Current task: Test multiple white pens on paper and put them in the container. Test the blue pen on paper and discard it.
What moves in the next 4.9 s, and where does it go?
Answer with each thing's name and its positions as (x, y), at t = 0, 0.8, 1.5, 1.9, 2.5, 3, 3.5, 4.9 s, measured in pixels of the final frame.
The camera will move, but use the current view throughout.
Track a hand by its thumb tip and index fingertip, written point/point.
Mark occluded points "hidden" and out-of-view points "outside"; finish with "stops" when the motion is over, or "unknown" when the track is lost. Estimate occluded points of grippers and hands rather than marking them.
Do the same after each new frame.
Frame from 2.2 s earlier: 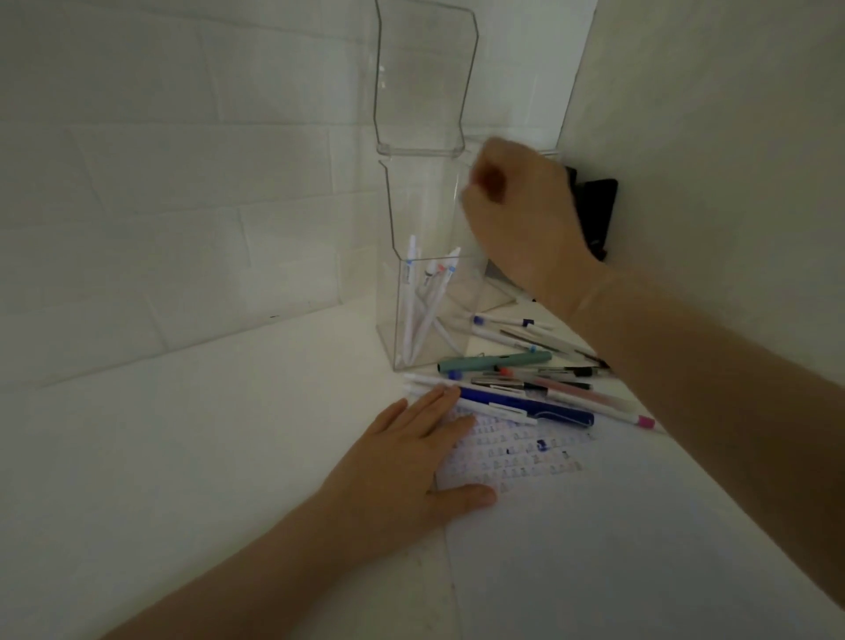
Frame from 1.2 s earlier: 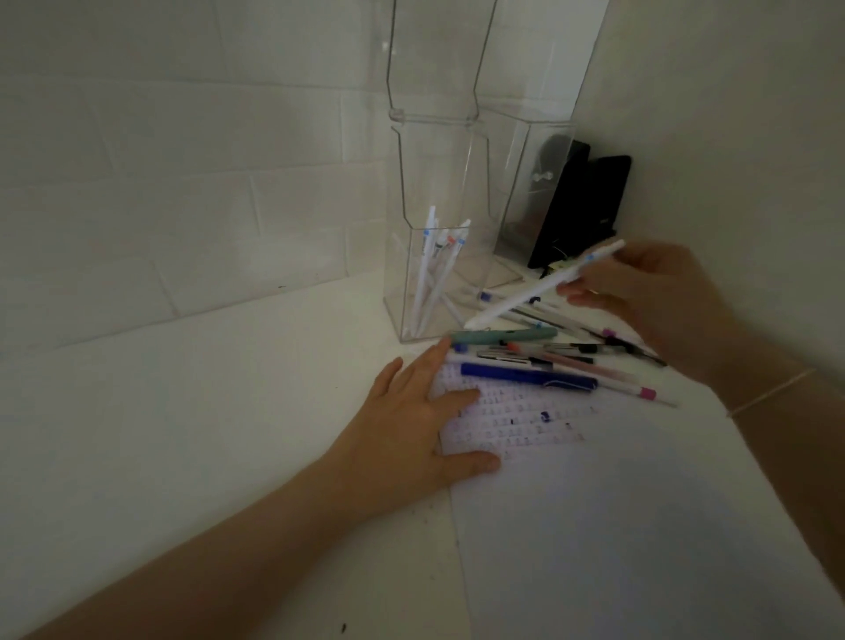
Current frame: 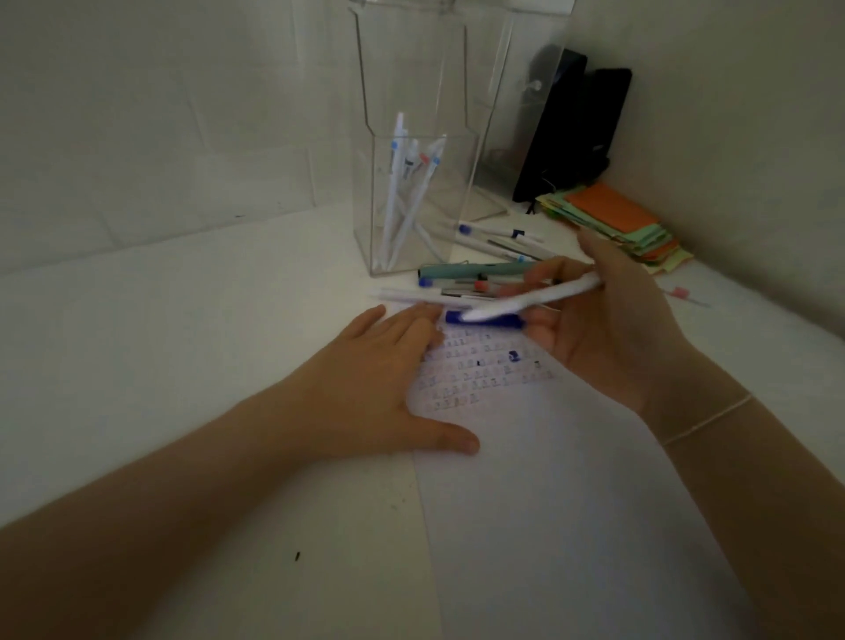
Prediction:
white pen with blue label: (535, 298) (563, 328) (560, 328) (584, 324) (515, 296) outside (402, 214) hidden
blue fountain pen: (491, 321) (491, 321) (491, 321) (491, 321) (491, 321) (491, 321) (491, 321) (503, 222)
blue pen cap: (554, 307) (554, 307) (554, 307) (554, 307) (554, 307) (554, 307) (554, 307) (479, 281)
left hand: (482, 439)/(452, 305) (477, 445)/(452, 301) (473, 440)/(451, 301) (486, 413)/(459, 293) (472, 345)/(481, 359) (462, 356)/(451, 286) (455, 363)/(449, 300) (473, 358)/(452, 293)
right hand: (566, 236)/(532, 275) (496, 334)/(503, 360) (493, 335)/(506, 364) (501, 309)/(512, 343) (506, 280)/(572, 218) outside (394, 100)/(402, 110) (480, 214)/(503, 221)

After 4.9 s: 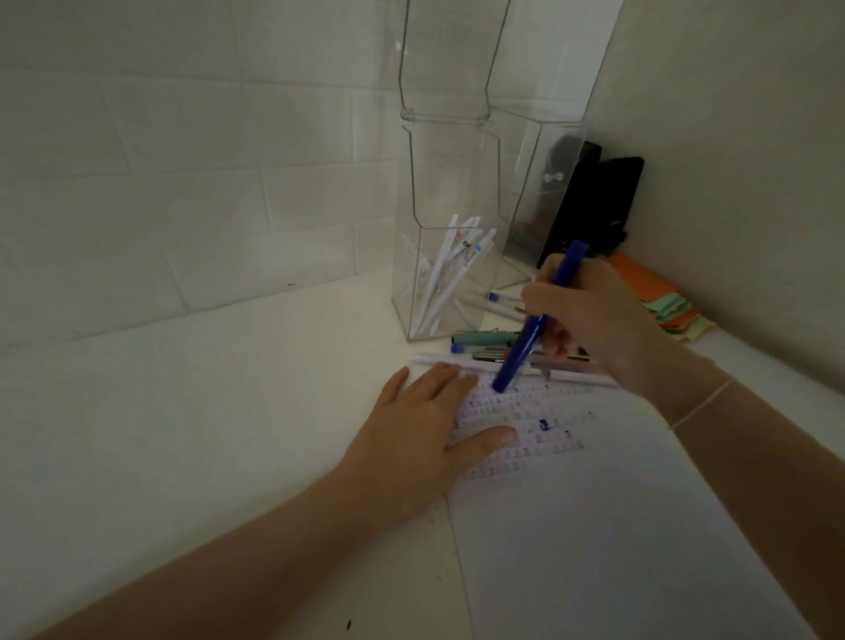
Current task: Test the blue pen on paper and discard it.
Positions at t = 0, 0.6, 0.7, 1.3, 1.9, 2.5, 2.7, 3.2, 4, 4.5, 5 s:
blue fountain pen: (541, 314) (509, 366) (505, 366) (623, 377) (605, 418) (598, 403) (598, 404) (599, 403) (614, 410) (569, 420) (553, 425)
blue pen cap: (516, 359) (472, 387) (466, 388) (468, 395) (465, 408) (466, 411) (466, 412) (466, 413) (480, 418) (484, 432) (493, 423)
left hand: (510, 429)/(486, 363) (497, 392)/(489, 396) (491, 385)/(477, 407) (476, 402)/(482, 386) (484, 419)/(475, 394) (481, 422)/(473, 396) (481, 423)/(473, 397) (479, 423)/(472, 395) (500, 420)/(499, 403) (504, 436)/(505, 419) (504, 426)/(511, 409)
right hand: (513, 295)/(535, 303) (466, 348)/(470, 369) (466, 340)/(467, 365) (525, 381)/(538, 383) (509, 394)/(520, 420) (524, 396)/(542, 423) (524, 396)/(542, 426) (529, 406)/(544, 424) (536, 382)/(548, 400) (522, 400)/(522, 413) (544, 384)/(524, 418)

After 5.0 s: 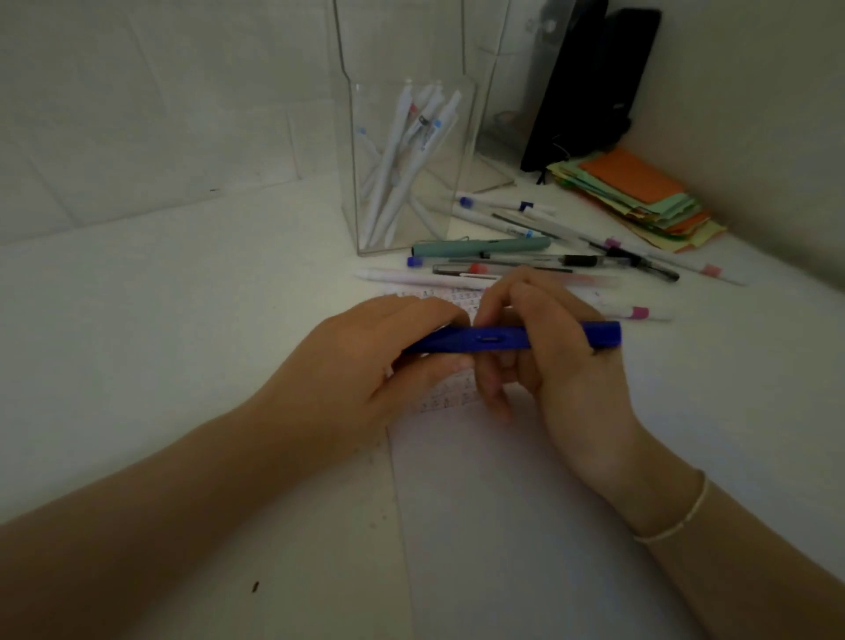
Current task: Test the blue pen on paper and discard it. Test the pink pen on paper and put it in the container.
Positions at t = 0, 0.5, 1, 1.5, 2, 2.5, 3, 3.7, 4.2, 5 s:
blue fountain pen: (515, 338) outside outside hidden hidden hidden hidden hidden hidden hidden
blue pen cap: (440, 340) outside hidden hidden hidden hidden hidden hidden hidden hidden
white pen with magenta band: (615, 310) (615, 310) (615, 310) (615, 310) (615, 310) (536, 301) (538, 251) (619, 232) (571, 321) (571, 319)
left hand: (460, 346)/(472, 326) outside outside outside (644, 332)/(680, 344) (451, 317)/(461, 316) (513, 282)/(535, 286) (506, 263)/(502, 302) (471, 329)/(409, 338) (480, 334)/(409, 341)
right hand: (512, 290)/(485, 335) outside outside outside outside/(805, 316) (548, 287)/(532, 276) (562, 190)/(559, 175) (531, 193)/(524, 231) (506, 319)/(516, 358) (512, 324)/(527, 350)

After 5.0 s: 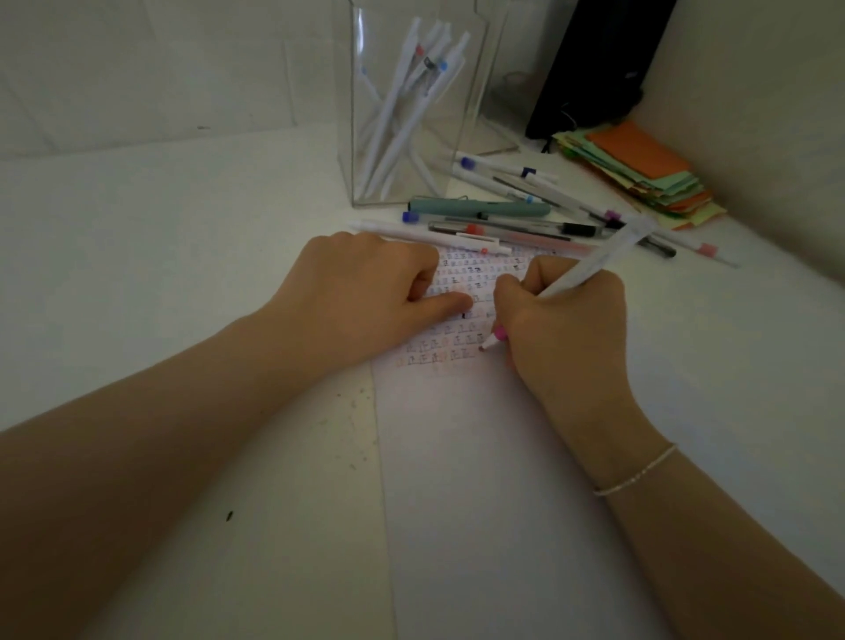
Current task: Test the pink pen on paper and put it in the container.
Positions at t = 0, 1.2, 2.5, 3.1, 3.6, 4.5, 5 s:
white pen with magenta band: (565, 284) (614, 280) (518, 276) outside outside hidden hidden
translucent pink pen: (535, 240) (535, 240) (535, 240) (535, 240) (535, 240) (514, 233) (567, 136)
left hand: (472, 290)/(399, 294) (436, 254)/(454, 239) (467, 272)/(478, 267) outside outside (484, 277)/(498, 276) (486, 248)/(484, 238)
right hand: (505, 284)/(519, 312) (521, 238)/(535, 270) (530, 222)/(493, 268) unknown

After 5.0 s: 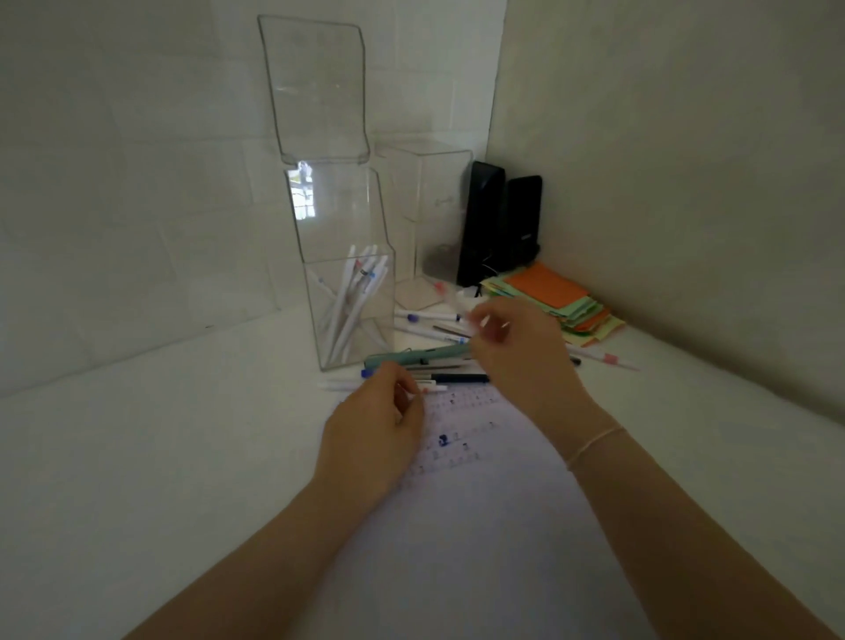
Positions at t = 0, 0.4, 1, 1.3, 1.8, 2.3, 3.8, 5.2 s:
translucent pink pen: (465, 306) (468, 343) (514, 374) (530, 359) (497, 412) (490, 412) (489, 410) (442, 415)
left hand: (420, 395)/(416, 388) (444, 370)/(438, 374) (463, 382)/(460, 401) (432, 363)/(418, 374) (408, 426)/(370, 427) (405, 424)/(364, 432) (404, 415)/(417, 389) (393, 379)/(383, 428)
right hand: (472, 328)/(467, 319) (458, 341)/(462, 343) (448, 362)/(443, 379) (462, 341)/(458, 351) (421, 408)/(432, 434) (428, 425)/(444, 453) (469, 379)/(457, 390) (430, 383)/(438, 382)

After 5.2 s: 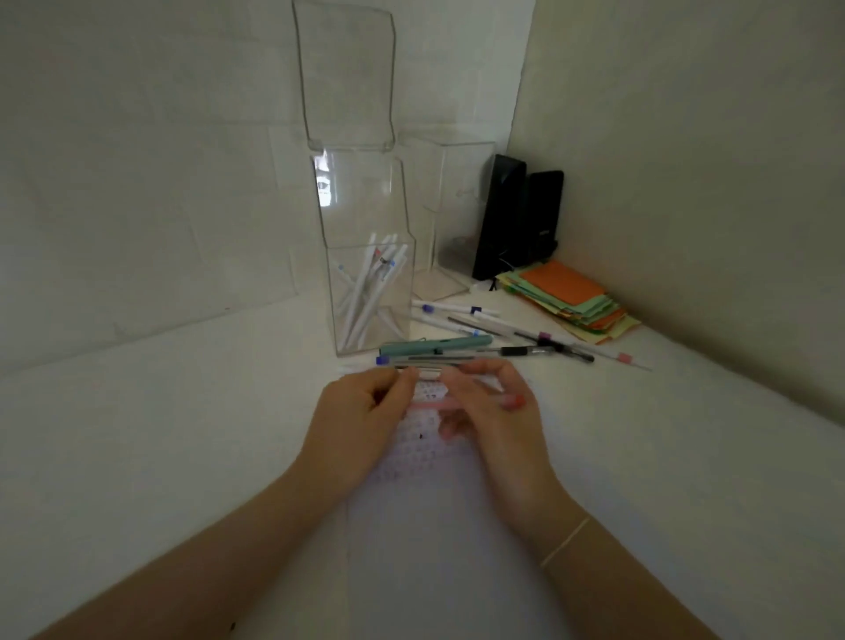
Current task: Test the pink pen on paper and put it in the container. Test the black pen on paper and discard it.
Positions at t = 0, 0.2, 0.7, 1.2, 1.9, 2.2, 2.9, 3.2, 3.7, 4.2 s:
translucent pink pen: (456, 404) (448, 363) (522, 229) (519, 222) (468, 222) (457, 263) (473, 269) stops
clear hinged container lid: (449, 175) (449, 175) (447, 159) (467, 155) (459, 87) (446, 90) (450, 74) stops
left hand: (409, 367)/(397, 414) (409, 324)/(401, 322) (495, 188)/(464, 108) (484, 183)/(464, 121) (477, 21)/(445, 39) (467, 37)/(428, 42) (514, 87)/(550, 45) (471, 252)/(470, 251) (430, 364)/(436, 357) (434, 365)/(431, 357)
right hand: (445, 371)/(453, 371) (459, 363)/(454, 305) (509, 211)/(530, 216) (506, 205)/(499, 206) (462, 192)/(473, 163) (458, 208)/(471, 227) (496, 214)/(494, 216) (475, 326)/(472, 329) (462, 372)/(457, 355) (464, 359)/(469, 352)

